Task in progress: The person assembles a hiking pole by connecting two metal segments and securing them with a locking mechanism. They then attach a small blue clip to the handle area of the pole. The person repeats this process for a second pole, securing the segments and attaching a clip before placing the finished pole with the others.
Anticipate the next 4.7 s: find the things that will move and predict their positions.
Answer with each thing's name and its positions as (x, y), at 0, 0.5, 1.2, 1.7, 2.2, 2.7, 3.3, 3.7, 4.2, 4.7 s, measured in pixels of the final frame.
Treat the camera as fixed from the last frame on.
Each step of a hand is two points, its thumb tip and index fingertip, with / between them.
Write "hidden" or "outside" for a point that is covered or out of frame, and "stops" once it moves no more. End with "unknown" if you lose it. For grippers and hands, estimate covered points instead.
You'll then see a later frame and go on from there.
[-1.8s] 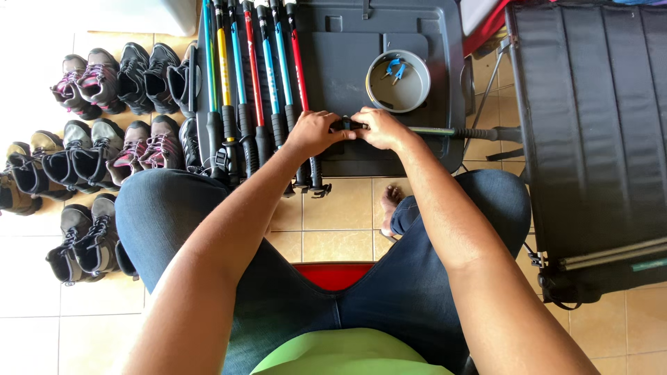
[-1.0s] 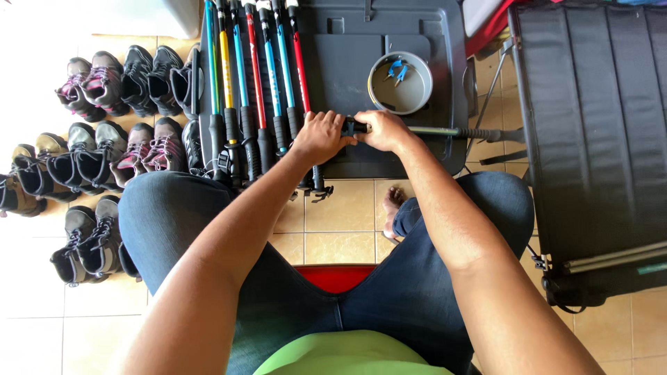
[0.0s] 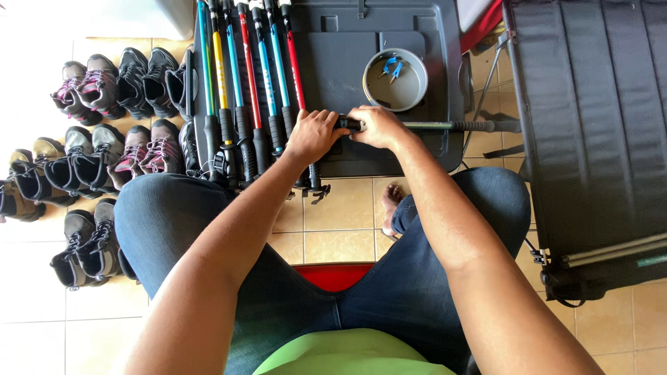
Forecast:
silver-blue hiking pole with black grip: (415, 125) (398, 121) (334, 69) (315, 69) (292, 83) stops
teal pole section with black grip: (648, 261) (648, 261) (648, 261) (648, 261) (648, 261) (648, 261) (648, 261) (648, 261) (648, 261) (523, 88)
silver pole section with black clamp: (617, 255) (617, 255) (617, 255) (617, 255) (617, 255) (617, 255) (617, 255) (617, 255) (617, 255) (522, 75)
thin silver pole section with tip: (617, 248) (617, 248) (617, 248) (617, 248) (617, 248) (617, 248) (617, 248) (617, 248) (617, 248) (516, 70)
left hand: (349, 132)/(335, 122) (330, 115)/(315, 99) (338, 112)/(330, 106) (321, 121)/(322, 121) (330, 126)/(326, 112) (328, 134)/(325, 126) (337, 139)/(336, 132) (303, 141)/(300, 133) (217, 202)/(222, 197) (209, 208)/(216, 202)
right hand: (349, 136)/(350, 122) (366, 128)/(369, 119) (342, 82)/(346, 70) (318, 79)/(326, 68) (319, 76)/(321, 75) (402, 99)/(399, 95) (393, 97)/(390, 95) (368, 64)/(368, 66) (467, 24)/(484, 7) (510, 67)/(537, 59)

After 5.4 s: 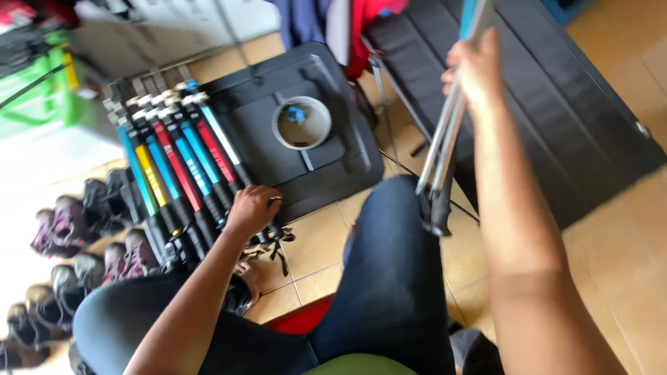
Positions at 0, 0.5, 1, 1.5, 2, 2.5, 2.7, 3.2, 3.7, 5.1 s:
teal pole section with black grip: (459, 78) (342, 130) (330, 135) (317, 144) (315, 141) (316, 133) (315, 129) (321, 129) (312, 137) (377, 143)
silver pole section with black clamp: (461, 94) (347, 138) (342, 158) (330, 150) (323, 150) stops
thin silver pole section with tip: (453, 89) (338, 106) (337, 101) (333, 129) (335, 122) (336, 132) (333, 132) stops
left hand: (278, 202)/(279, 198) (340, 158)/(344, 156) (345, 163)/(341, 160) (327, 159)/(325, 164) (335, 164)/(318, 152) (332, 161)/(315, 145) (332, 156)/(313, 139) (338, 154)/(320, 139) (330, 142)/(322, 142) (302, 147)/(299, 135)
right hand: (454, 51)/(473, 32) (333, 104)/(338, 94) (328, 140)/(335, 134) (326, 143)/(330, 138) (334, 139)/(341, 132) (340, 151)/(349, 138) (341, 146)/(348, 140) (333, 144)/(337, 137) (334, 170)/(330, 151) (397, 137)/(395, 140)

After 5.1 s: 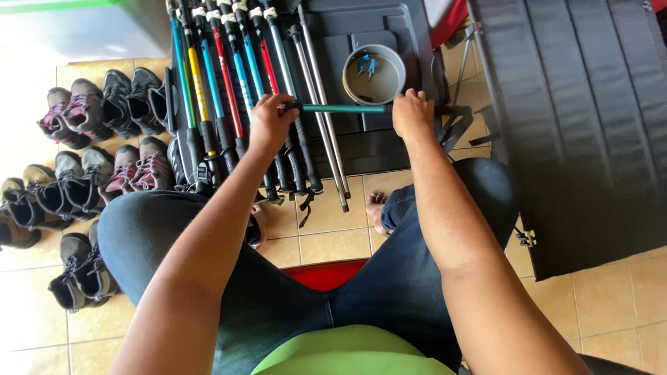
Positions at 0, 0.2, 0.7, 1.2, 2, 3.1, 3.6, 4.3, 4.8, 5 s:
teal pole section with black grip: (380, 108) (384, 117) (407, 110) (412, 107) (409, 121) (419, 119) (422, 116) (422, 124) (410, 113) (412, 114)
silver pole section with black clamp: (320, 117) (320, 117) (320, 117) (333, 116) (252, 115) (216, 122) (219, 120) (215, 119) (204, 123) (211, 127)
left hand: (299, 113)/(295, 99) (317, 120)/(314, 110) (328, 144)/(334, 139) (349, 132)/(344, 134) (288, 123)/(301, 114) (304, 114)/(306, 104) (309, 122)/(312, 114) (315, 127)/(316, 118) (307, 125)/(302, 115) (310, 127)/(307, 116)
right hand: (403, 103)/(400, 106) (359, 126)/(354, 113) (366, 113)/(359, 106) (366, 110)/(361, 103) (343, 128)/(342, 107) (352, 119)/(353, 111) (350, 124)/(349, 115) (346, 132)/(348, 124) (338, 123)/(335, 111) (339, 122)/(337, 112)

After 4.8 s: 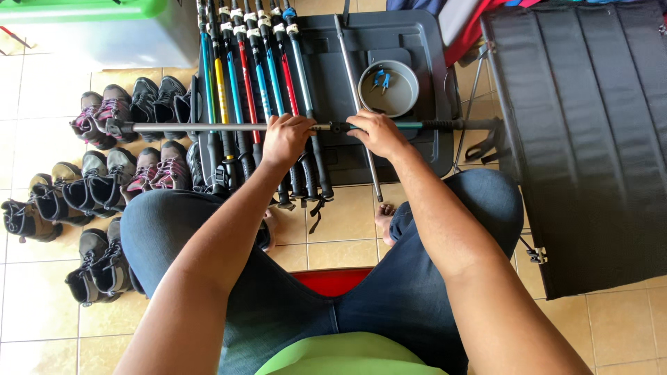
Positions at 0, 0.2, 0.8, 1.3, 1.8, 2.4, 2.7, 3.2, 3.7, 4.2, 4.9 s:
silver pole section with black clamp: (221, 127) (227, 131) (247, 133) (260, 123) (298, 127) (319, 128) (323, 125) (333, 122) (333, 124) (326, 130) (322, 127)
left hand: (317, 134)/(313, 123) (320, 135)/(318, 125) (324, 138)/(322, 128) (308, 129)/(305, 121) (306, 132)/(305, 123) (313, 140)/(316, 125) (311, 131)/(309, 124) (288, 131)/(291, 114) (288, 131)/(291, 117) (321, 139)/(319, 124) (325, 134)/(323, 125)
right hand: (347, 132)/(345, 121) (348, 132)/(346, 122) (346, 135)/(344, 127) (355, 129)/(353, 120) (359, 132)/(358, 123) (345, 132)/(344, 124) (351, 128)/(350, 119) (357, 128)/(355, 120) (359, 127)/(357, 120) (345, 132)/(342, 124) (345, 129)/(343, 126)

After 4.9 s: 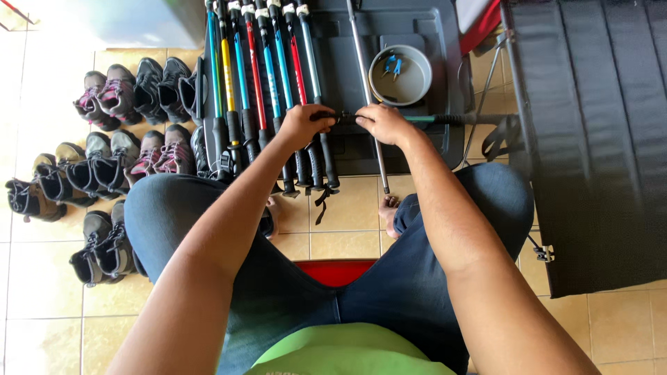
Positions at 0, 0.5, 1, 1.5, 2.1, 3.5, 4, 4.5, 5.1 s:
silver pole section with black clamp: (331, 116) (332, 121) (334, 121) (331, 121) (332, 119) (330, 121) (333, 125) (338, 127) (339, 129)
thin silver pole section with tip: (368, 96) (368, 96) (368, 96) (368, 96) (368, 96) (368, 96) (368, 96) (367, 95) (354, 81)
left hand: (335, 123)/(333, 113) (332, 130)/(331, 116) (336, 130)/(336, 117) (335, 132)/(333, 113) (334, 126)/(333, 115) (338, 131)/(336, 114) (338, 133)/(338, 116) stops
right hand: (356, 118)/(353, 115) (352, 125)/(349, 116) (355, 122)/(351, 117) (350, 128)/(350, 119) (349, 127)/(349, 117) (348, 134)/(350, 120) (352, 134)/(354, 122) (366, 106)/(369, 111) (363, 109)/(365, 110)

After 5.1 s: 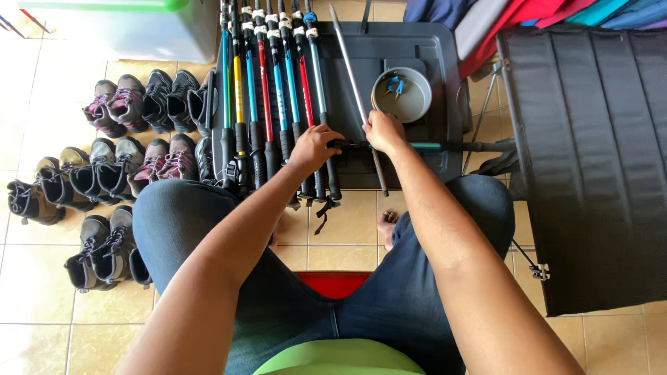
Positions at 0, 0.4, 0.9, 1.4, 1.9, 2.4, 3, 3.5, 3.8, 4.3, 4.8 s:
teal pole section with black grip: (434, 146) (433, 147) (435, 147) (436, 150) (434, 151) (437, 148) (441, 147) (445, 134) (444, 138) (450, 127) (448, 134)
silver pole section with black clamp: (342, 144) (344, 145) (346, 141) (348, 139) (348, 139) (352, 136) (356, 132) (357, 134) (358, 134) (364, 131) (358, 138)
thin silver pole section with tip: (357, 99) (330, 82) (314, 117) (301, 144) (287, 132) (222, 129) (220, 127) (230, 127) (231, 130) (248, 133) (253, 139)
left hand: (341, 152)/(342, 137) (344, 154)/(345, 138) (337, 148)/(340, 131) (336, 148)/(327, 142) (338, 137)/(336, 127) (323, 127)/(317, 127) (322, 127)/(317, 126) (331, 132)/(327, 129) (334, 132)/(329, 131) (332, 135)/(325, 129) (336, 140)/(327, 138)
right hand: (365, 126)/(367, 127) (345, 97)/(349, 96) (350, 125)/(350, 121) (359, 140)/(360, 115) (347, 136)/(353, 132) (355, 147)/(352, 128) (360, 141)/(356, 125) (356, 140)/(354, 127) (355, 140)/(354, 127) (364, 137)/(360, 125) (356, 142)/(351, 131)

